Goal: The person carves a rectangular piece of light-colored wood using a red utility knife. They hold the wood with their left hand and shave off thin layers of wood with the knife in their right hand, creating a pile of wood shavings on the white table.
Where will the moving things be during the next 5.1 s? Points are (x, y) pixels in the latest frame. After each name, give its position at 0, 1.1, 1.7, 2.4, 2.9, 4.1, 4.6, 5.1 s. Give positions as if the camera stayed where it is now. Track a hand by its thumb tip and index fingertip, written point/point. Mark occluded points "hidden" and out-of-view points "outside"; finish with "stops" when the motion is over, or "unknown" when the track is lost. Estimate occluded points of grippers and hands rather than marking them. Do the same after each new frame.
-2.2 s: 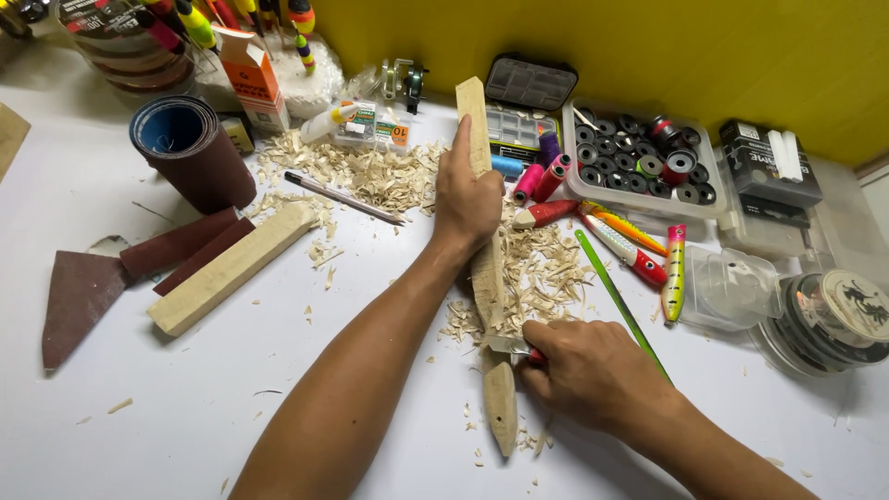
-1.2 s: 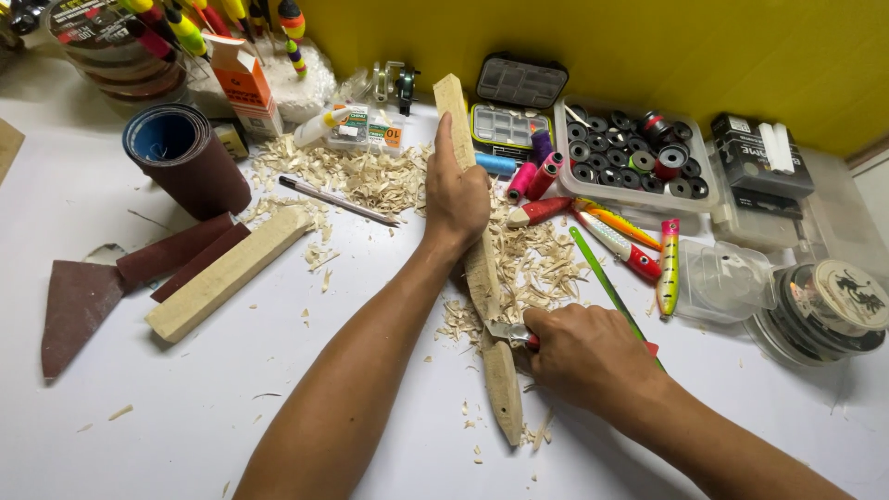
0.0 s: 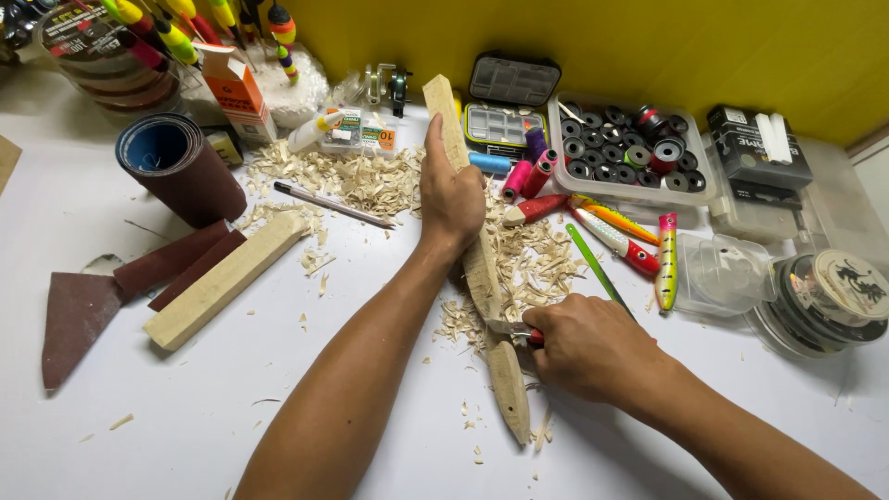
red utility knife: (545, 337) (571, 335) (551, 336) (564, 333) (563, 320) (554, 308) (537, 322) (550, 316)
right hand: (542, 350)/(548, 356) (542, 332)/(548, 339) (544, 348)/(561, 360) (533, 343)/(540, 343) (537, 334)/(541, 335) (535, 317)/(535, 319) (535, 334)/(552, 340) (534, 337)/(540, 337)

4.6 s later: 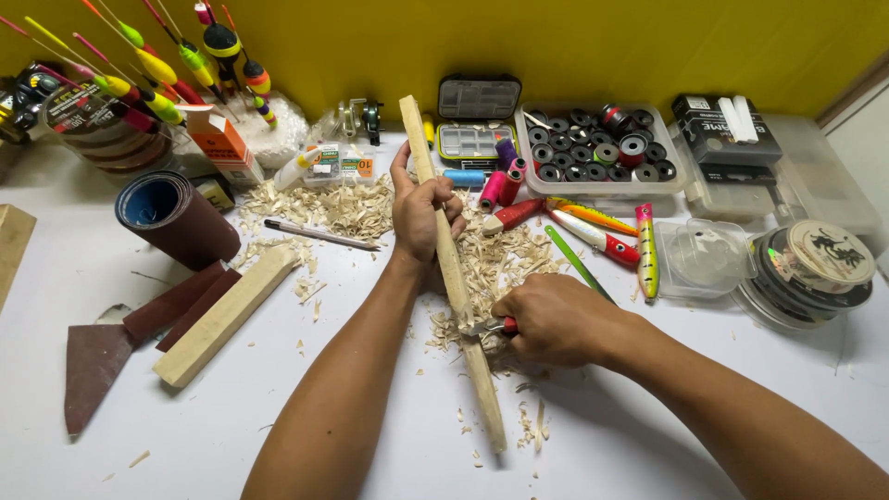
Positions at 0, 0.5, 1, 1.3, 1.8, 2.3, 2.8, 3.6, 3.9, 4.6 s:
red utility knife: (520, 324) (532, 316) (531, 306) (528, 329) (527, 323) (539, 315) (536, 319) (536, 315) (534, 315) (546, 310)
left hand: (446, 192)/(409, 142) (447, 192)/(413, 141) (445, 192)/(413, 143) (450, 196)/(416, 145) (459, 197)/(423, 145) (462, 200)/(425, 146) (460, 198)/(424, 147) (455, 196)/(427, 146) (453, 197)/(426, 147) (461, 200)/(431, 148)
right hand: (519, 335)/(535, 338) (519, 338)/(526, 337) (511, 318)/(513, 315) (507, 349)/(527, 342) (484, 318)/(483, 326) (474, 291)/(510, 328) (474, 295)/(506, 330) (476, 290)/(508, 329) (473, 293)/(506, 327) (483, 290)/(513, 325)

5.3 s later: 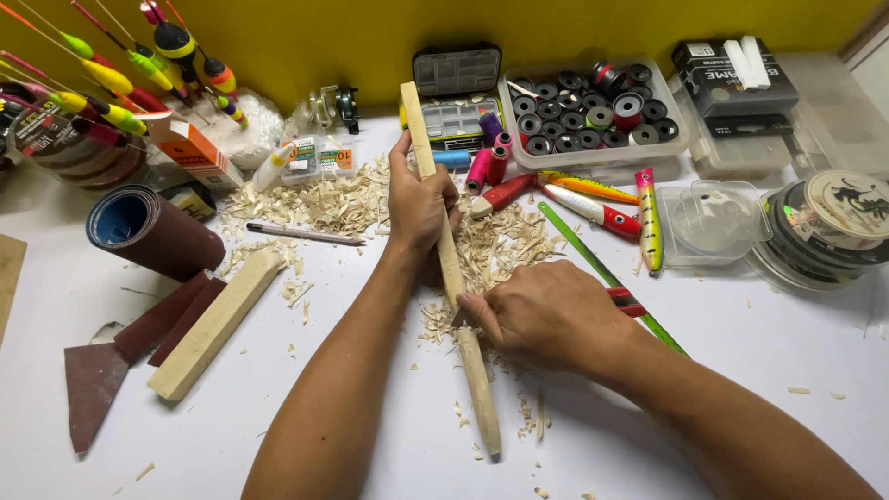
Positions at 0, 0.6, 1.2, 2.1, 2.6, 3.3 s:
red utility knife: (550, 308) (554, 308) (565, 317) (563, 322) (572, 321) (583, 318)
right hand: (463, 295)/(513, 332) (466, 287)/(516, 324) (470, 296)/(527, 334) (487, 332)/(524, 323) (493, 337)/(526, 329) (524, 313)/(537, 297)

